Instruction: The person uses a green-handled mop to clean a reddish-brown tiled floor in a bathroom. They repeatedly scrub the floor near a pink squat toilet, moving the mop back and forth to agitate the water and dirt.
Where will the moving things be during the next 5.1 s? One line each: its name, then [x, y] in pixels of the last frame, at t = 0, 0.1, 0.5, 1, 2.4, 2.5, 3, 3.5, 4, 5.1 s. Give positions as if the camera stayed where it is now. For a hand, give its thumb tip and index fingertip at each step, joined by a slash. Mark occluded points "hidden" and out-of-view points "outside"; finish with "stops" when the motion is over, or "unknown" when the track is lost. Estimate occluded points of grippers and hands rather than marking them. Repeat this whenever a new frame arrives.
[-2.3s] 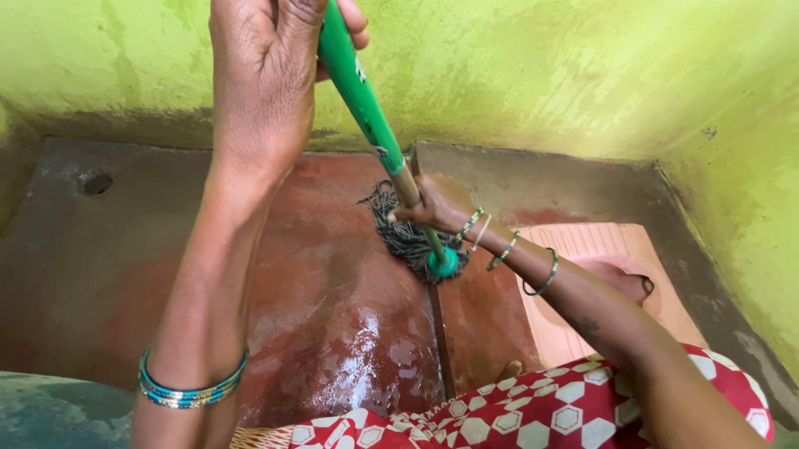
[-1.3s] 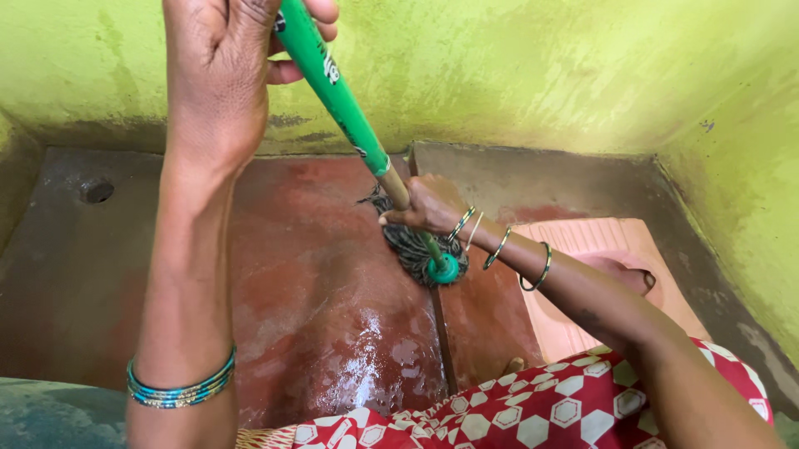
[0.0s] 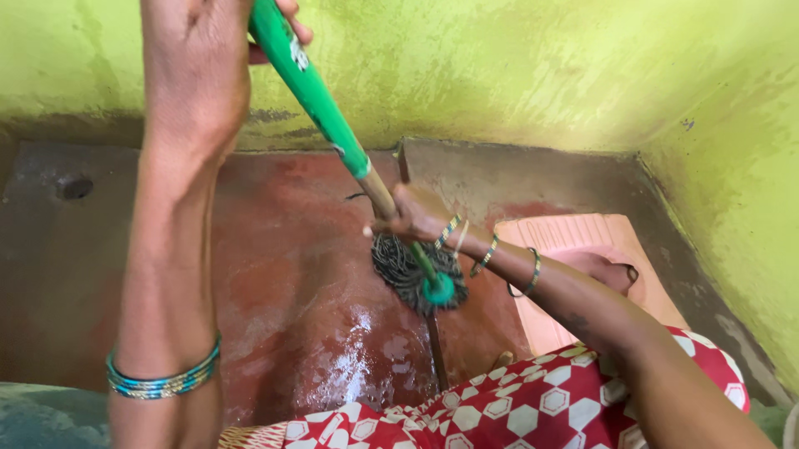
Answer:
green-handled string mop: [371, 183] [367, 165] [385, 118] [380, 176] [357, 154] [362, 137] [380, 130] [401, 139] [377, 137] [423, 144]
left hand: outside outside [375, 48]/[366, 27] outside outside outside [321, 19]/[314, 16] outside outside [394, 24]/outside
right hand: [367, 231]/[389, 220] [365, 208]/[388, 196] [368, 146]/[392, 141] [374, 223]/[403, 210] [361, 187]/[381, 183] [357, 166]/[380, 163] [364, 159]/[399, 157] [376, 171]/[410, 169] [361, 175]/[391, 157] [409, 179]/[433, 173]

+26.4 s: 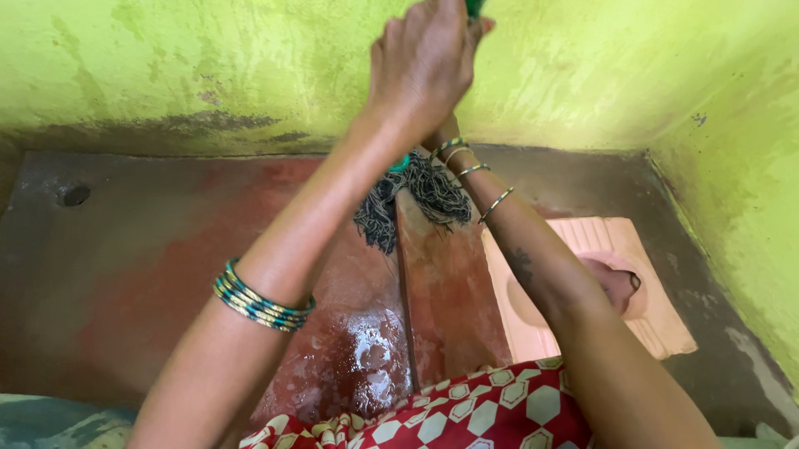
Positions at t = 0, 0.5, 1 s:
green-handled string mop: [422, 131] [403, 144] [417, 111]
left hand: [487, 14]/outside outside/[414, 7] outside
right hand: [404, 108]/[405, 100] [393, 186]/[398, 173] [399, 132]/[411, 131]

